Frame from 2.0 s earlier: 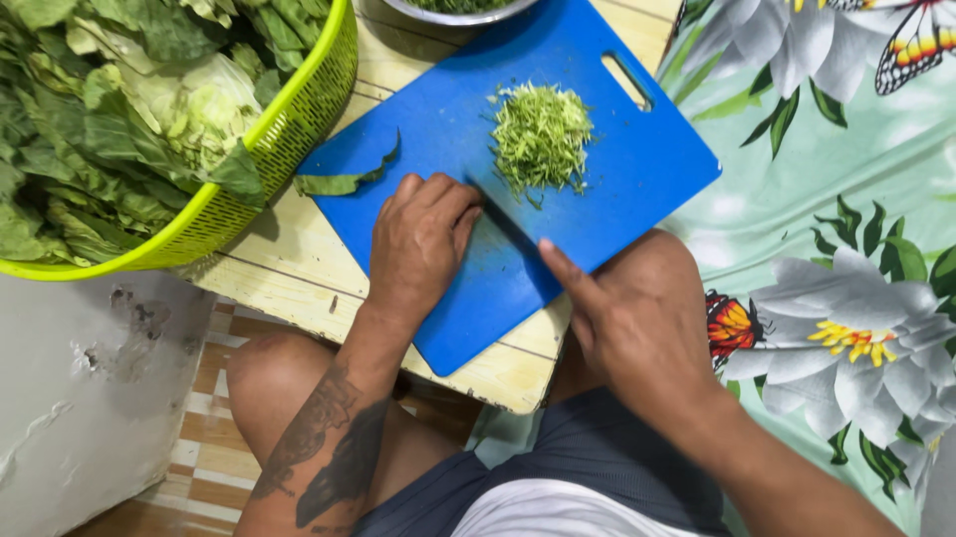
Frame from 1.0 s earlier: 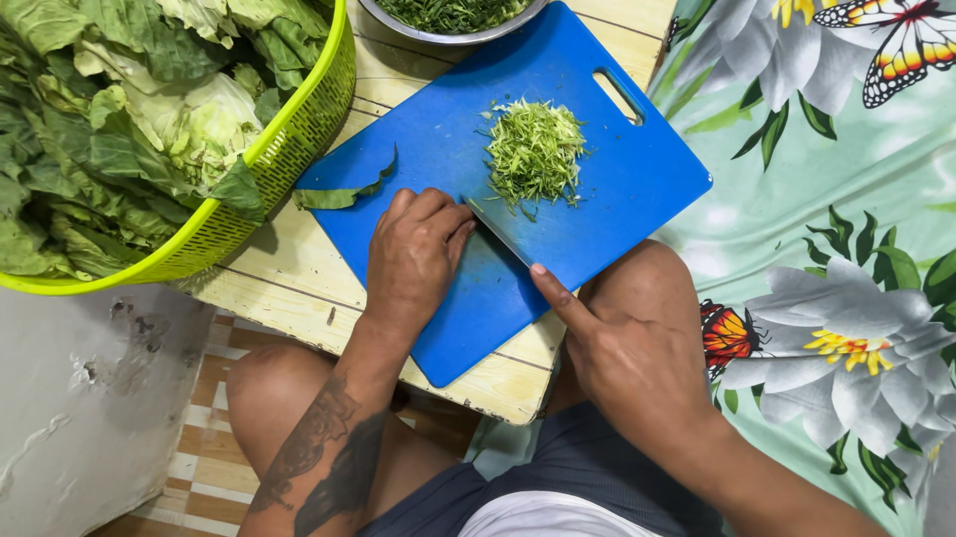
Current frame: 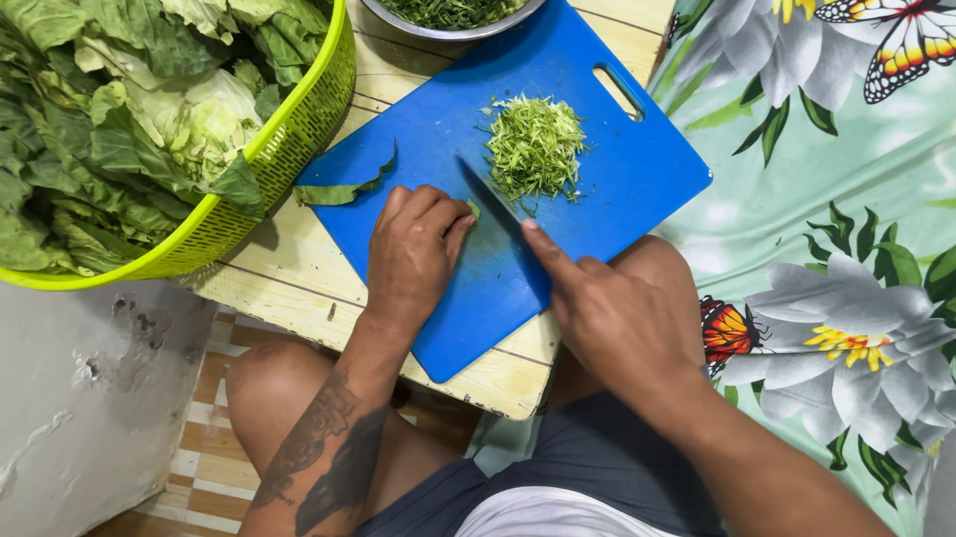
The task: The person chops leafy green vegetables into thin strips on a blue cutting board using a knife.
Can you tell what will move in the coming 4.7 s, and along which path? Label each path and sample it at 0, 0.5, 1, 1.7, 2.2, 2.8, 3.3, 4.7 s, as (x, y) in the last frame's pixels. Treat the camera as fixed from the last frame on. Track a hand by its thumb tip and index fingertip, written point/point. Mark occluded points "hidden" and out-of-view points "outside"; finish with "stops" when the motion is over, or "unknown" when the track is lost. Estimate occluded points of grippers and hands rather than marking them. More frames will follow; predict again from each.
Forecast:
kitchen knife: (496, 201) (485, 210) (503, 242) (481, 216) (500, 242) (500, 245) (495, 223) (491, 201)
right hand: (560, 291)/(531, 220) (558, 315)/(523, 243) (577, 337)/(536, 265) (557, 313)/(518, 242) (569, 345)/(532, 267) (572, 349)/(536, 272) (561, 318)/(533, 246) (553, 294)/(526, 225)

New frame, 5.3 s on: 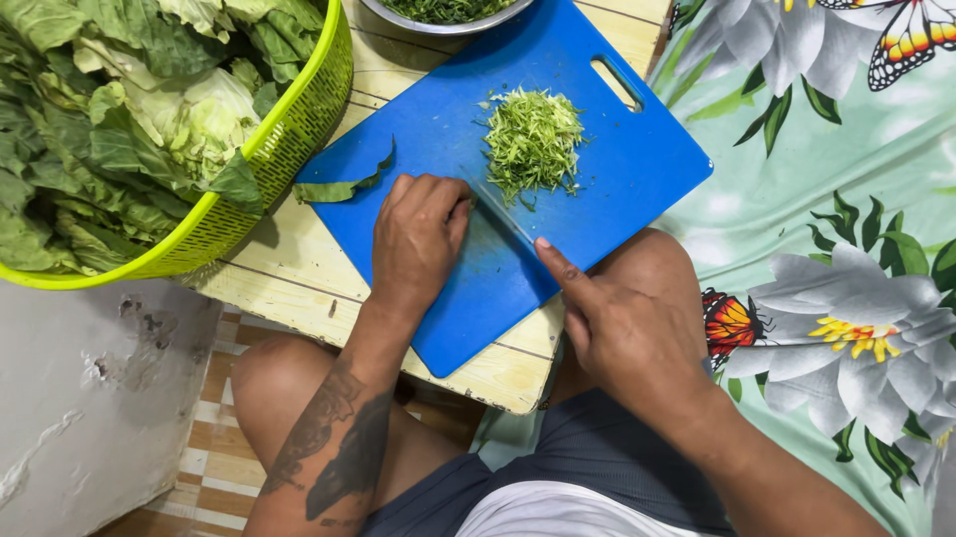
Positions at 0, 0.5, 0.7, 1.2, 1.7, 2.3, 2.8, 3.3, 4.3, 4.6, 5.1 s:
kitchen knife: (506, 216) (498, 212) (497, 214) (482, 191) (500, 219) (493, 211) (478, 184) (476, 206) (489, 215) (491, 224) (496, 208)
left hand: (466, 205)/(465, 197) (468, 211)/(468, 196) (469, 211)/(470, 196) (450, 217)/(472, 191) (450, 219)/(466, 197) (451, 216)/(463, 195) (452, 214)/(462, 198) (450, 218)/(462, 198) (458, 215)/(458, 203) stops
right hand: (568, 314)/(542, 242) (567, 308)/(534, 238) (572, 313)/(534, 246) (553, 287)/(514, 214) (571, 314)/(534, 248) (560, 308)/(528, 239) (545, 272)/(513, 203) (550, 303)/(514, 232) (564, 310)/(529, 239) (562, 323)/(523, 245) (566, 305)/(536, 232)

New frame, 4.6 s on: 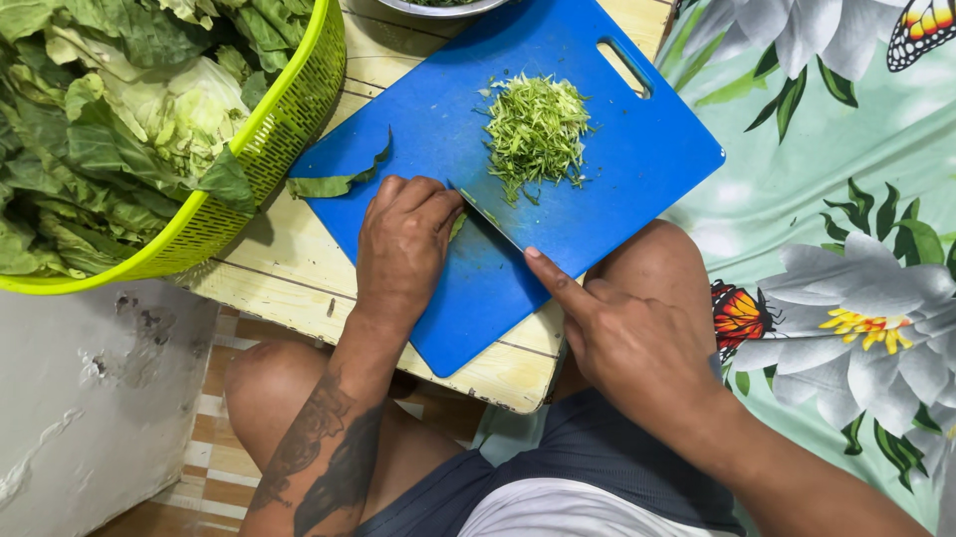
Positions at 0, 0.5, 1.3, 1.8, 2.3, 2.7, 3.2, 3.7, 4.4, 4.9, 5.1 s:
kitchen knife: (494, 221) (500, 204) (495, 215) (474, 187) (497, 222) (488, 221) (492, 221) (474, 195) (474, 215) (520, 193) (523, 193)
small rolled bunch of green leaves: (457, 224) (462, 212) (458, 223) (457, 224) (455, 231) (456, 233) (454, 231) (456, 227) (454, 234) (477, 206) (480, 207)
left hand: (459, 209)/(459, 197) (460, 209)/(456, 199) (459, 209)/(457, 197) (459, 213)/(457, 201) (462, 218)/(460, 202) (463, 218)/(462, 205) (461, 220)/(458, 207) (462, 218)/(460, 205) (459, 221)/(455, 207) (483, 200)/(479, 192) (481, 199)/(480, 192)
right hand: (568, 323)/(528, 242) (573, 303)/(542, 229) (564, 316)/(531, 243) (541, 285)/(507, 211) (568, 327)/(532, 249) (566, 325)/(524, 246) (565, 323)/(532, 246) (547, 289)/(511, 220) (549, 315)/(516, 244) (584, 295)/(556, 222) (582, 293)/(554, 222)

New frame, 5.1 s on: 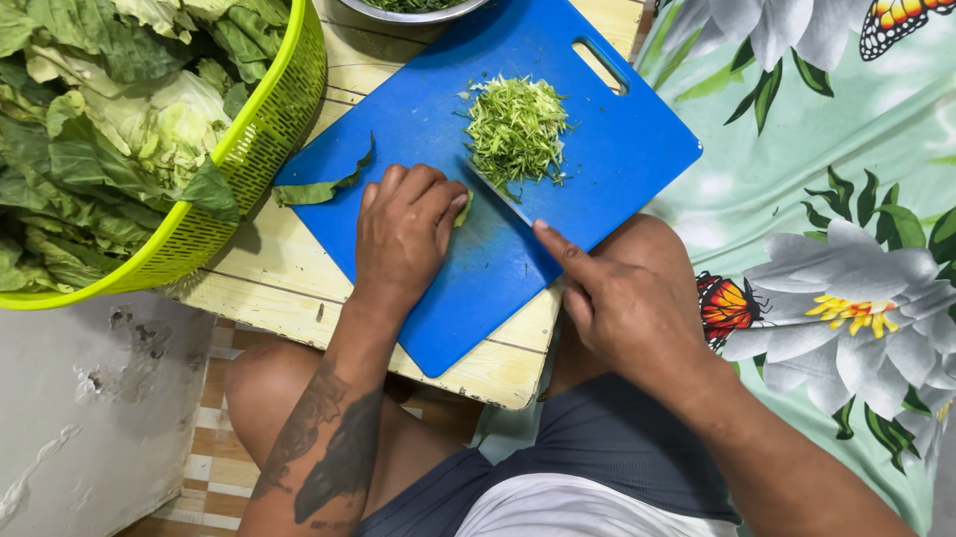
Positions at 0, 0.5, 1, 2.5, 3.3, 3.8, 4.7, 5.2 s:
kitchen knife: (503, 195) (490, 206) (468, 184) (486, 214) (477, 211) (485, 219) (486, 213) (496, 223)
left hand: (464, 203)/(463, 196) (467, 213)/(464, 196) (463, 211)/(463, 198) (460, 214)/(459, 200) (457, 216)/(455, 204) (456, 217)/(452, 206) (453, 214)/(449, 206) (465, 226)/(458, 205)
right hand: (566, 292)/(535, 222) (570, 301)/(529, 234) (555, 275)/(505, 211) (569, 308)/(521, 238) (558, 304)/(517, 234) (564, 314)/(525, 242) (561, 315)/(526, 238) (568, 315)/(533, 246)

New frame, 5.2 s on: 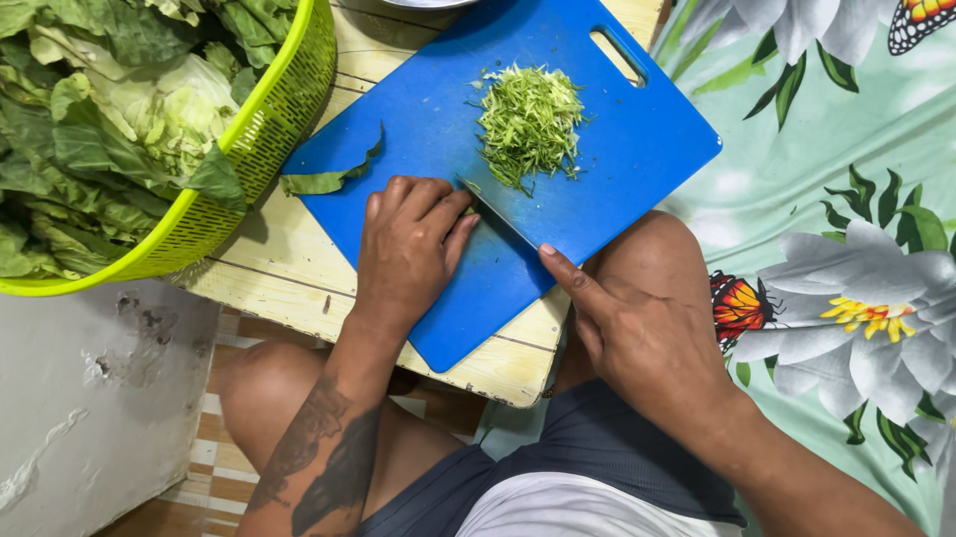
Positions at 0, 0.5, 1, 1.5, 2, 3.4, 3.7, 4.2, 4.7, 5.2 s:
kitchen knife: (506, 219) (510, 222) (498, 197) (501, 218) (496, 215) (480, 186) (499, 228) (488, 199) (503, 227) (490, 189)
left hand: (474, 221)/(467, 199) (476, 222)/(470, 200) (473, 228)/(470, 199) (470, 235)/(466, 205) (469, 234)/(464, 205) (467, 238)/(466, 208) stops
right hand: (578, 315)/(544, 244) (592, 322)/(544, 244) (575, 299)/(537, 225) (586, 318)/(538, 241) (580, 318)/(535, 242) (560, 278)/(518, 210) (582, 328)/(536, 252) (569, 288)/(530, 220) (586, 326)/(542, 248) (563, 282)/(532, 213)

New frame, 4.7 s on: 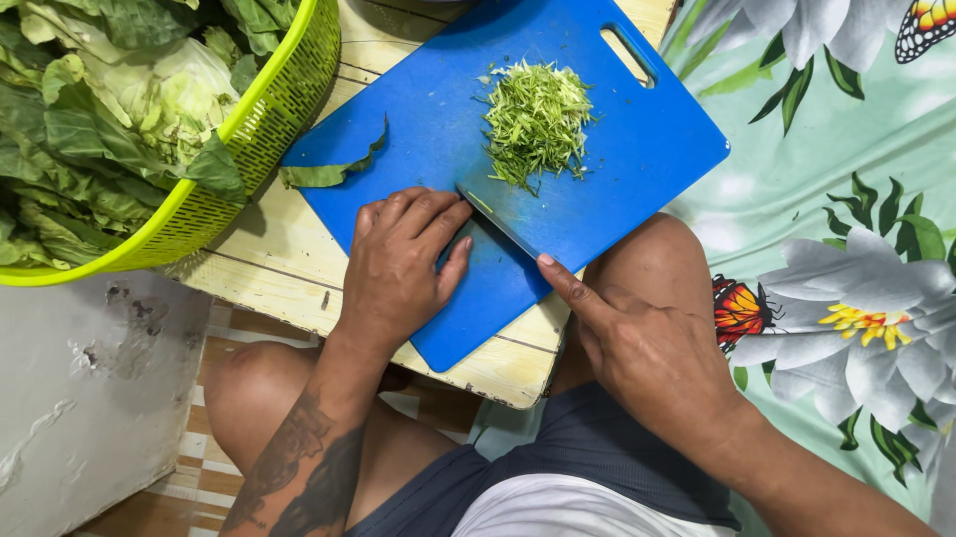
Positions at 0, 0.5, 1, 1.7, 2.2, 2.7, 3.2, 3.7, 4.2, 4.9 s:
kitchen knife: (503, 224) (492, 185) (501, 230) (503, 231) (490, 210) (476, 198) (499, 226) (496, 219) (498, 223) (479, 197)
left hand: (467, 242)/(467, 207) (466, 239)/(469, 210) (468, 236)/(467, 209) (466, 236)/(464, 207) (463, 238)/(467, 208) (461, 239)/(466, 212) (453, 245)/(463, 215) (443, 259)/(465, 212) (440, 255)/(464, 213) (440, 251)/(464, 214)
right hand: (586, 327)/(543, 246) (563, 282)/(534, 211) (584, 330)/(538, 256) (587, 331)/(540, 255) (571, 312)/(533, 238) (557, 296)/(517, 222) (578, 329)/(541, 253) (578, 320)/(541, 248) (576, 324)/(541, 251) (555, 290)/(526, 227)

